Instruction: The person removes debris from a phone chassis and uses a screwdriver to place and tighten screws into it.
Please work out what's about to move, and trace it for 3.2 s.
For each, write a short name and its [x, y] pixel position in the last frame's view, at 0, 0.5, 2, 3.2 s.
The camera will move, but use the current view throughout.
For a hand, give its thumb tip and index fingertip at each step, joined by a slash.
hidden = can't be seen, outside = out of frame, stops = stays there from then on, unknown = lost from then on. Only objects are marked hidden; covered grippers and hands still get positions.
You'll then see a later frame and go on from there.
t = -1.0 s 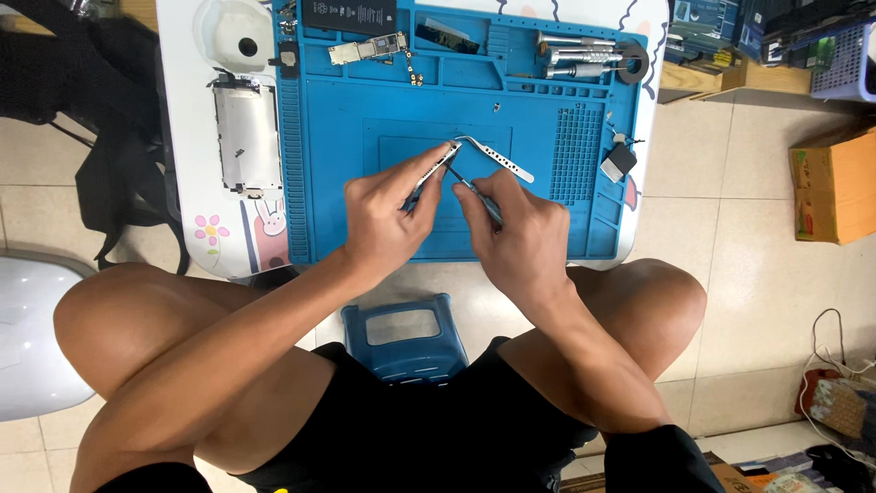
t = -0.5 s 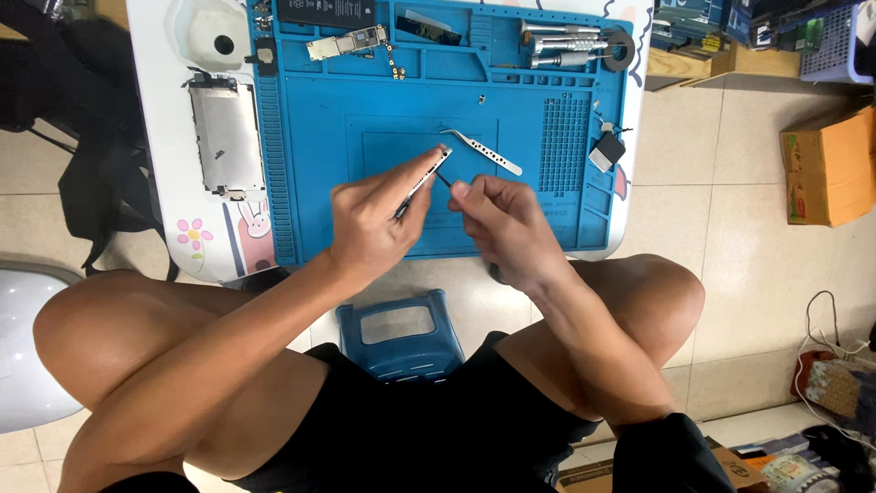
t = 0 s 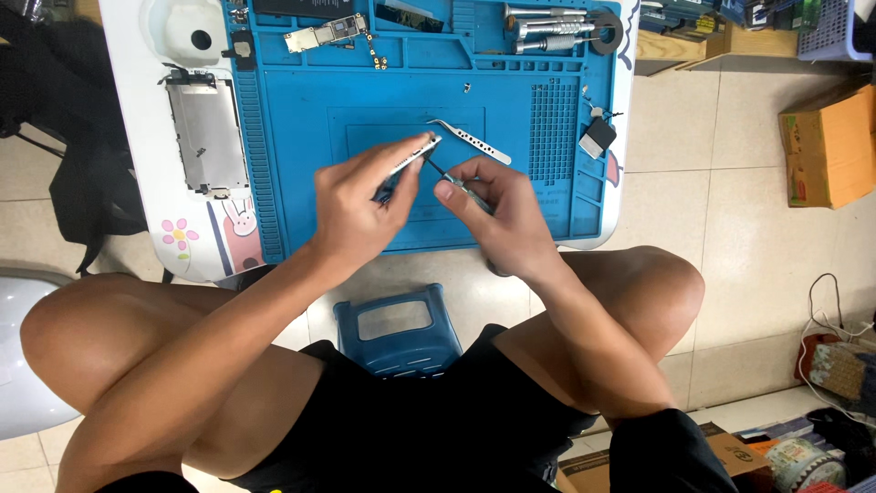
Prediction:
silver phone chassis: [405, 166] [413, 177] [409, 188] [422, 160]
blue precision screwdriver: [467, 192] [489, 163] [468, 186] [475, 162]
left hand: [414, 156]/[432, 134] [395, 131]/[404, 98] [398, 131]/[407, 115] [431, 159]/[417, 117]
right hand: [444, 185]/[441, 194] [461, 161]/[462, 150] [438, 177]/[436, 181] [447, 154]/[440, 160]

